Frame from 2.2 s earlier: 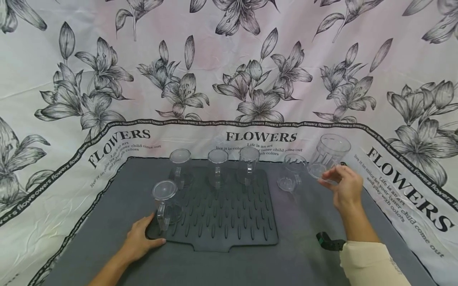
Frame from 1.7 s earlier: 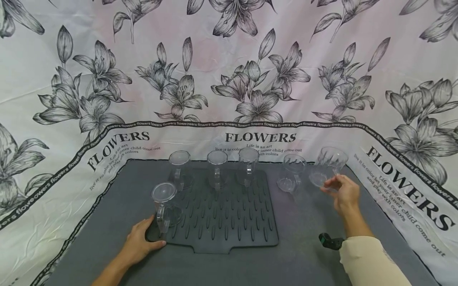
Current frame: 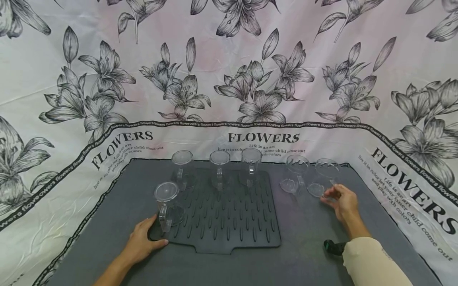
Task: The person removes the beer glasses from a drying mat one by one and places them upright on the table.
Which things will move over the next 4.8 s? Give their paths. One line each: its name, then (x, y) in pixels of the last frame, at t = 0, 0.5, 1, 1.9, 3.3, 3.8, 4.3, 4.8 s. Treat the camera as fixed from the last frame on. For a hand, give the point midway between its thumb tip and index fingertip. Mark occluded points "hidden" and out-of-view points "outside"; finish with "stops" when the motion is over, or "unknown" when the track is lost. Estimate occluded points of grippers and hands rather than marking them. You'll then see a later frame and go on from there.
right hand: (335, 187) (333, 186) (352, 178) (352, 173) (221, 199) (192, 212) (179, 219) (171, 220)

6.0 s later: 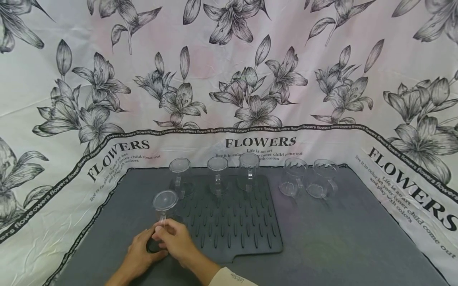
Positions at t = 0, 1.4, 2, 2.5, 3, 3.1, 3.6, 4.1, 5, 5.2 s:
clear beer mug with handle: (168, 213) (223, 194) (247, 185) (264, 183) (265, 187) (265, 187) (267, 188) (263, 190) (252, 196) (248, 193)
left hand: (168, 235) (166, 238) (166, 237) (166, 237) (166, 237) (167, 237) (166, 238) (193, 206) (234, 190) (230, 189)
right hand: (160, 226) (219, 211) (246, 203) (252, 204) (250, 206) (251, 206) (252, 210) (249, 213) (244, 223) (257, 210)

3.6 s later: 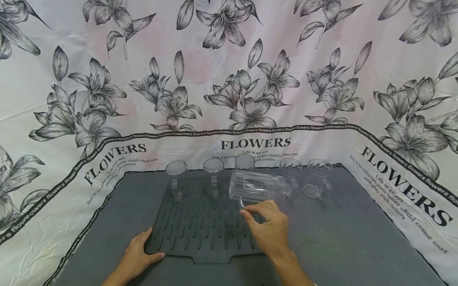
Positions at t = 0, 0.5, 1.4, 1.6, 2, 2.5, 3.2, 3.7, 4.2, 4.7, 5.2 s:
clear beer mug with handle: (260, 188) (256, 190) (245, 195) (241, 192) (239, 190) (239, 191) (238, 192) (237, 194) (244, 192) (260, 185) (281, 178)
left hand: (163, 240) (188, 207) (228, 190) (225, 190) (221, 190) (224, 197) (230, 203) (231, 207) (212, 209) (187, 212) (170, 220)
right hand: (246, 209) (243, 213) (238, 222) (250, 209) (254, 207) (254, 202) (244, 204) (240, 208) (248, 205) (264, 199) (284, 193)

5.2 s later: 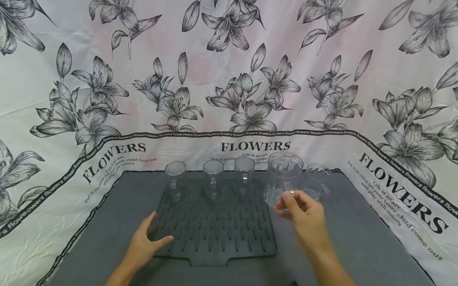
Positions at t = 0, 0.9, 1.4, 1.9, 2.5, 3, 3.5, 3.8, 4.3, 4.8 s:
clear beer mug with handle: (282, 181) (314, 173) (340, 161) (352, 157) (350, 172) (341, 183) stops
left hand: (169, 221) (164, 238) stops
right hand: (285, 196) (324, 190) (351, 177) (367, 171) (363, 180) (352, 188) (351, 190) (349, 190) (368, 179) (369, 169)

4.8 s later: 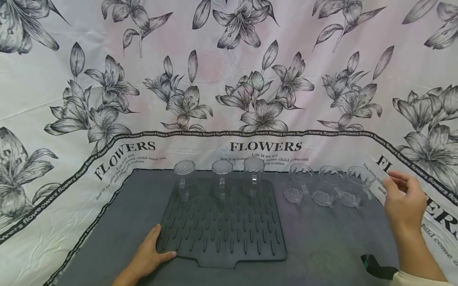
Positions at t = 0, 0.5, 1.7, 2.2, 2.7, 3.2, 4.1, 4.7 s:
clear beer mug with handle: (253, 177) (253, 177) (253, 177) (253, 177) (253, 176) (253, 176) (262, 174) (271, 175)
right hand: (389, 174) (345, 175) (272, 173) (262, 178) (256, 179) (254, 180) (265, 181) (277, 188)

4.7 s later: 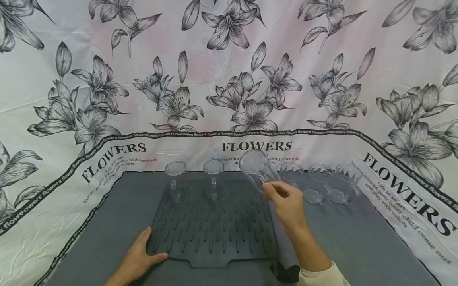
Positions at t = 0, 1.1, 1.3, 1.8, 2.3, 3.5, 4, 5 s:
clear beer mug with handle: (260, 172) (268, 180) (268, 180) (266, 184) (261, 189) (239, 193) stops
right hand: (267, 186) (261, 198) (260, 200) (257, 204) (251, 211) (267, 203) (258, 206) (246, 201)

